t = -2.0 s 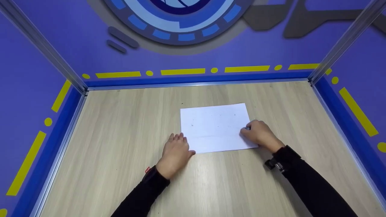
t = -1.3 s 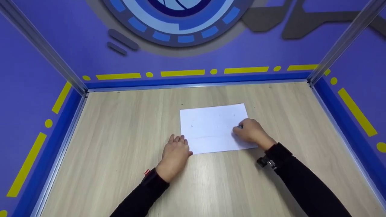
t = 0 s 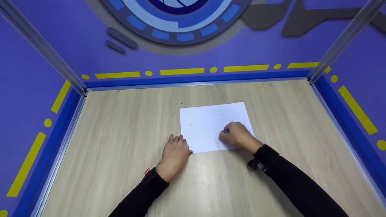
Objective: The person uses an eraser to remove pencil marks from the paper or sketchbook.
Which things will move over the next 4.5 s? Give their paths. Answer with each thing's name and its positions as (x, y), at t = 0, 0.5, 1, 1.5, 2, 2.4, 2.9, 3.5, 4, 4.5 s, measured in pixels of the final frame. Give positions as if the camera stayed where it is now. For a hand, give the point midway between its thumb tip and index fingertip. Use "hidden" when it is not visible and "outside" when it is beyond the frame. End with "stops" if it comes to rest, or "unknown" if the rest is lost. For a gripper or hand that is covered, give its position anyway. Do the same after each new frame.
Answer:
small dark eraser: (225, 131) (237, 131) (207, 130) (188, 134) (221, 129) (234, 129) (215, 130) (189, 134) (210, 133) (224, 131)
right hand: (229, 137) (239, 137) (209, 136) (191, 141) (224, 136) (237, 135) (217, 137) (192, 141) (214, 140) (227, 137)

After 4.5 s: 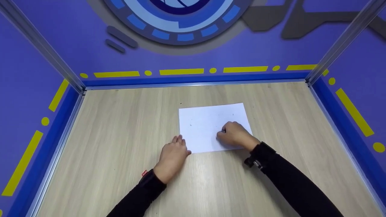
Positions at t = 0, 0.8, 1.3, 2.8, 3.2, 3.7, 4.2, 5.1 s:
small dark eraser: (223, 131) (189, 135) (203, 134) (194, 136) (211, 133) (235, 132) (230, 132) (200, 133)
right hand: (226, 137) (190, 141) (206, 140) (198, 142) (215, 140) (239, 137) (232, 137) (203, 140)

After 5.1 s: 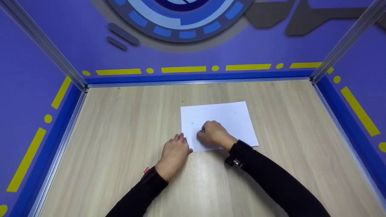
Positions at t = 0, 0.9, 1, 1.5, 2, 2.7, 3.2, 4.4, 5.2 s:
small dark eraser: (202, 131) (243, 128) (241, 129) (218, 131) (206, 133) (246, 130) (248, 129) (193, 124) (233, 122)
right hand: (205, 138) (244, 135) (243, 135) (221, 137) (210, 141) (249, 136) (251, 135) (195, 132) (235, 128)

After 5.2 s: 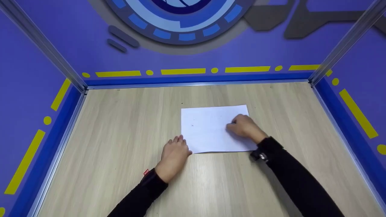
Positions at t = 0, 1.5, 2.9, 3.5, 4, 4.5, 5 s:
small dark eraser: (232, 124) (195, 124) (226, 123) (198, 124) (220, 123) (246, 121) (254, 120)
right hand: (234, 130) (198, 130) (229, 129) (202, 131) (224, 129) (247, 128) (253, 128)

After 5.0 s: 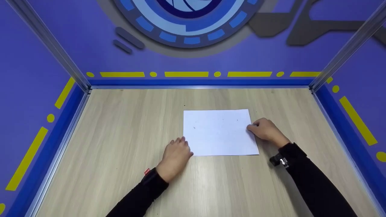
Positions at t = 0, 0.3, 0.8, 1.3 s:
small dark eraser: (255, 124) (257, 123) (266, 121) (261, 119)
right hand: (254, 132) (256, 130) (265, 127) (261, 126)

